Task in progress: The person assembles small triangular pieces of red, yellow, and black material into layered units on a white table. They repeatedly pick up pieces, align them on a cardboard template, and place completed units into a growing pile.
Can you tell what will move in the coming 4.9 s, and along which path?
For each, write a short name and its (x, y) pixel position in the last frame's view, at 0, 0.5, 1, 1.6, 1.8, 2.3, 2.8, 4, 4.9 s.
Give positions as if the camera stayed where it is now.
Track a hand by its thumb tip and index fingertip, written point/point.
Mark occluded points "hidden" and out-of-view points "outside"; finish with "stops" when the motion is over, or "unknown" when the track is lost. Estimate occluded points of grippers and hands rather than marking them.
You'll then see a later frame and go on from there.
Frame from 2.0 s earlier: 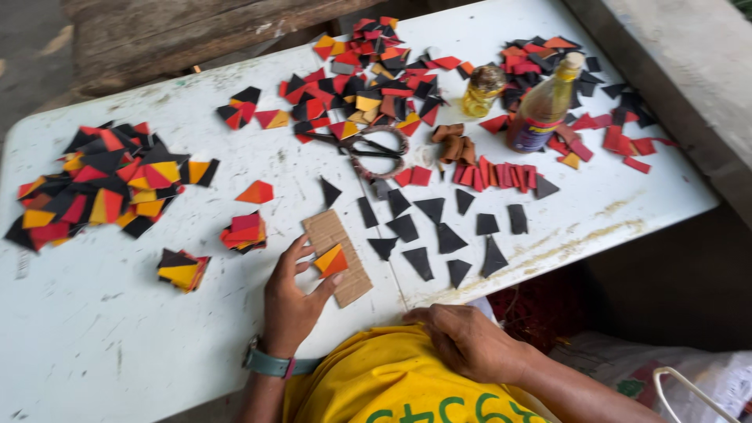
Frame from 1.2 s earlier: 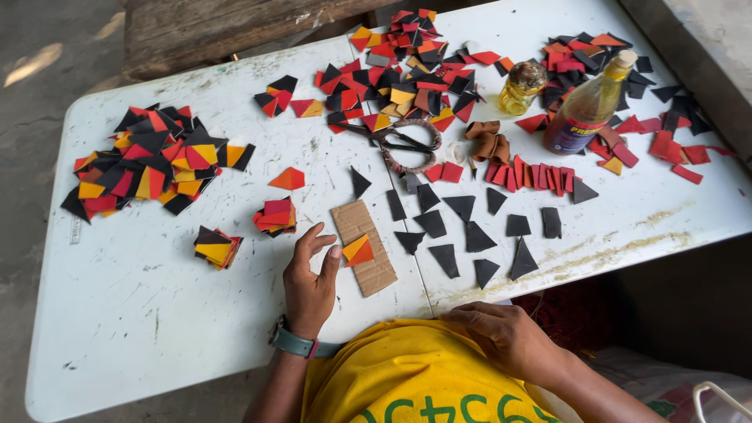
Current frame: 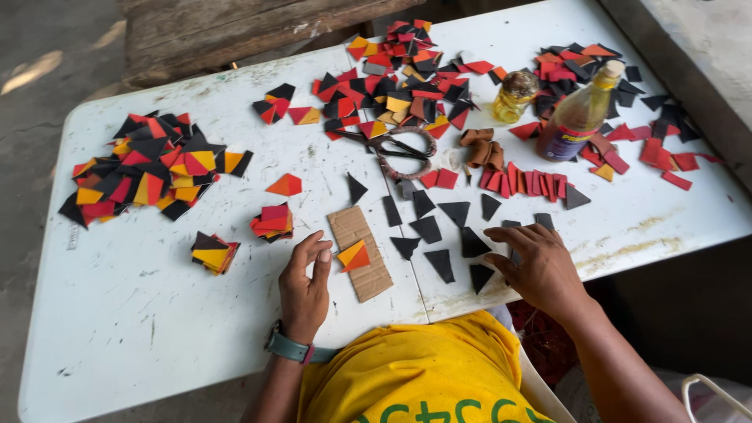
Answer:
black angular piece: (472, 243) (472, 243) (472, 243) (472, 243) (472, 243) (472, 243) (472, 243) (487, 229) (552, 213)
left hand: (325, 253)/(319, 235) (327, 252)/(324, 234) (331, 251)/(333, 242) (339, 259)/(336, 252) (337, 261)/(335, 254) (344, 255)/(340, 248) (348, 257)/(343, 249) (351, 269)/(348, 256) (461, 214)/(482, 198)
right hand: (487, 260)/(489, 233) (569, 223)/(577, 209) (510, 274)/(494, 244) (463, 263)/(461, 242) (502, 248)/(498, 227) (502, 263)/(503, 251) (492, 256)/(493, 245) (491, 246)/(500, 230) (570, 219)/(572, 205)

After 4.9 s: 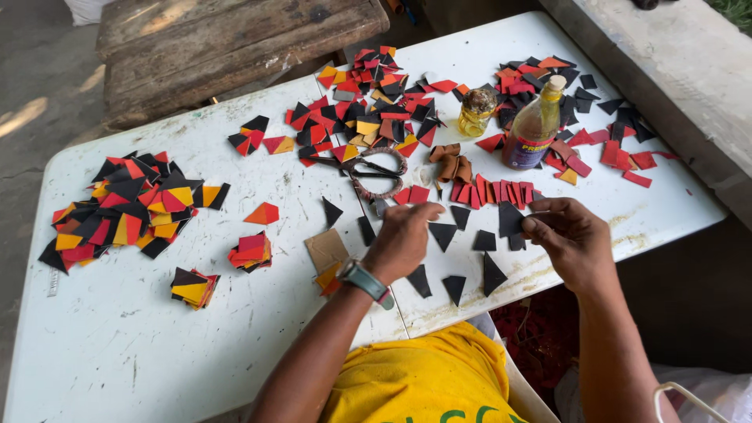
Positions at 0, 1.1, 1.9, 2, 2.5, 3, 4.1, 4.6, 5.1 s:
yellow and orange joined piece: (330, 278) (318, 282) (323, 281) (323, 280) (321, 287) (320, 294) (332, 296) stops
black angular piece: (510, 220) (346, 272) (346, 273) (345, 273) (343, 279) (343, 287) (356, 288) (347, 285) (352, 279)
left hand: (421, 227)/(439, 210) (323, 296)/(301, 256) (326, 295)/(310, 260) (325, 295)/(310, 260) (327, 304)/(302, 254) (277, 281)/(275, 262) (331, 297)/(327, 281) (327, 283)/(321, 286) (332, 276)/(324, 277)
right hand: (525, 225)/(526, 211) (358, 280)/(357, 268) (360, 278)/(357, 268) (361, 279)/(358, 270) (367, 296)/(354, 271) (360, 346)/(354, 329) (369, 305)/(368, 263) (366, 325)/(358, 313) (368, 324)/(361, 312)

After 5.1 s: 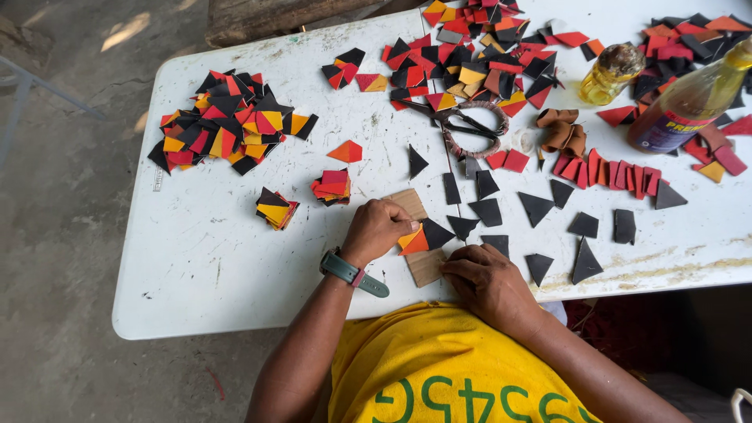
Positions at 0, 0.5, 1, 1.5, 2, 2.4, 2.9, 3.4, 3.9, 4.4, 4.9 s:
black angular piece: (436, 234) (436, 238) (448, 234) (453, 246) (454, 249) (455, 250) (450, 253) (449, 238) (455, 233) (454, 240) (449, 236)
left hand: (417, 226)/(407, 226) (412, 243)/(401, 223) (421, 242)/(421, 230) (439, 236)/(435, 229) (439, 234)/(432, 229) (440, 236)/(434, 233) (440, 242)/(436, 239) (432, 247)/(423, 208) (436, 252)/(411, 204) (437, 258)/(423, 222) (429, 246)/(428, 219)
right hand: (450, 281)/(445, 269) (451, 283)/(444, 270) (489, 236)/(480, 216) (457, 241)/(451, 228) (458, 244)/(455, 234) (457, 239)/(452, 234) (452, 242)/(449, 237) (453, 254)/(448, 222) (453, 254)/(449, 232) (450, 260)/(448, 231) (456, 244)/(450, 239)

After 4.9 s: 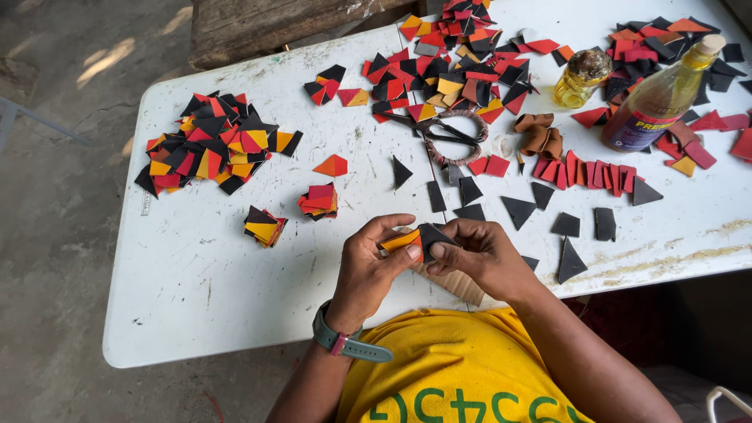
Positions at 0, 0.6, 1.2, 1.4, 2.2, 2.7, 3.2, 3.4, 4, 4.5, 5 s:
rectangular cardboard template: (450, 276) (420, 269) (399, 263) (396, 279) (373, 253) (384, 247) stops
yellow and orange joined piece: (404, 243) (397, 242) (368, 240) (369, 243) (370, 242) (373, 236) (373, 240) (373, 238) (376, 237) (373, 234) (393, 246)
black angular piece: (435, 241) (433, 242) (389, 230) (391, 238) (386, 231) (392, 230) (389, 229) (389, 231) (388, 230) (390, 224) (411, 230)
left hand: (415, 251)/(414, 225) (407, 247)/(397, 228) (370, 243)/(366, 226) (377, 251)/(366, 227) (368, 255)/(367, 240) (378, 255)/(375, 241) (379, 256)/(375, 247) (379, 254)/(375, 246) (378, 252)/(375, 242) (376, 248)/(360, 228) (396, 256)/(389, 242)
right hand: (441, 248)/(436, 243) (420, 257)/(433, 251) (397, 320)/(392, 273) (404, 318)/(394, 276) (410, 294)/(394, 268) (410, 291)/(389, 244) (393, 272)/(382, 232) (396, 275)/(383, 235) (396, 272)/(384, 233) (424, 307)/(412, 288) (430, 254)/(436, 226)

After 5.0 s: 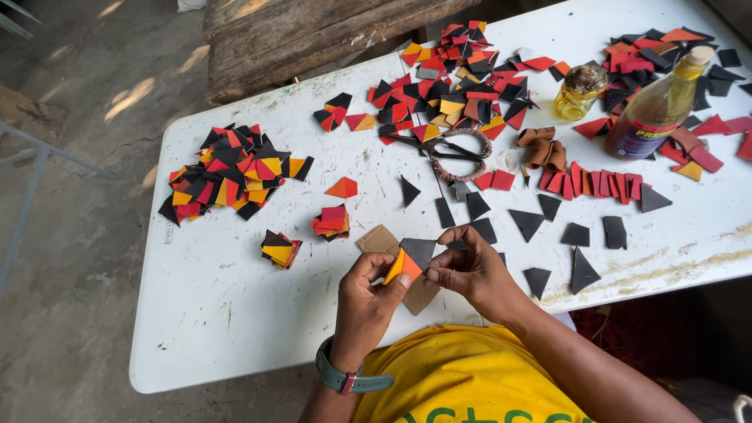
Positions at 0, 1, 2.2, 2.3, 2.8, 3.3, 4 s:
black angular piece: (418, 251) (432, 261) hidden hidden hidden hidden hidden
two-tone red joined piece: (333, 217) (333, 217) (336, 246) (336, 250) (330, 253) (338, 262) (321, 258)
small stack of red, orange and black units: (331, 223) (331, 223) (335, 251) (335, 255) (330, 261) stops
left hand: (405, 277)/(397, 264) (417, 278)/(405, 268) (339, 236)/(333, 235) (340, 242)/(333, 239) (336, 266)/(326, 242) (336, 262)/(333, 253) (318, 262)/(313, 251)
right hand: (437, 273)/(442, 246) (430, 279)/(435, 250) (414, 297)/(409, 279) (412, 300)/(403, 274) (385, 286)/(390, 261) (354, 270)/(342, 243) (353, 272)/(336, 245)

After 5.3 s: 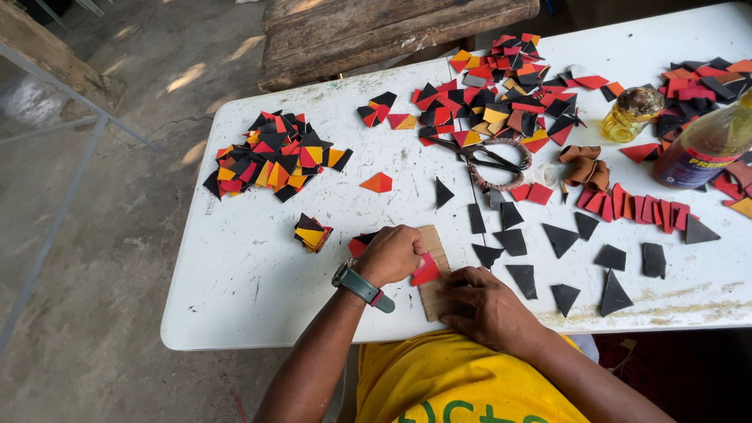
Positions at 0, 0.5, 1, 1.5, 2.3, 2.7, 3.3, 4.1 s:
left hand: (422, 259)/(419, 255) (422, 258)/(418, 254) (428, 296)/(423, 267) (444, 312)/(434, 275) (426, 304)/(413, 274) (430, 305)/(418, 279) (424, 304)/(417, 288) (423, 305)/(419, 296)
right hand: (447, 323)/(445, 299) (453, 321)/(448, 302) (463, 321)/(456, 307) (481, 341)/(472, 331) (498, 355)/(486, 348) (484, 359)/(490, 355) (537, 368)/(523, 354) (532, 282)/(542, 249)

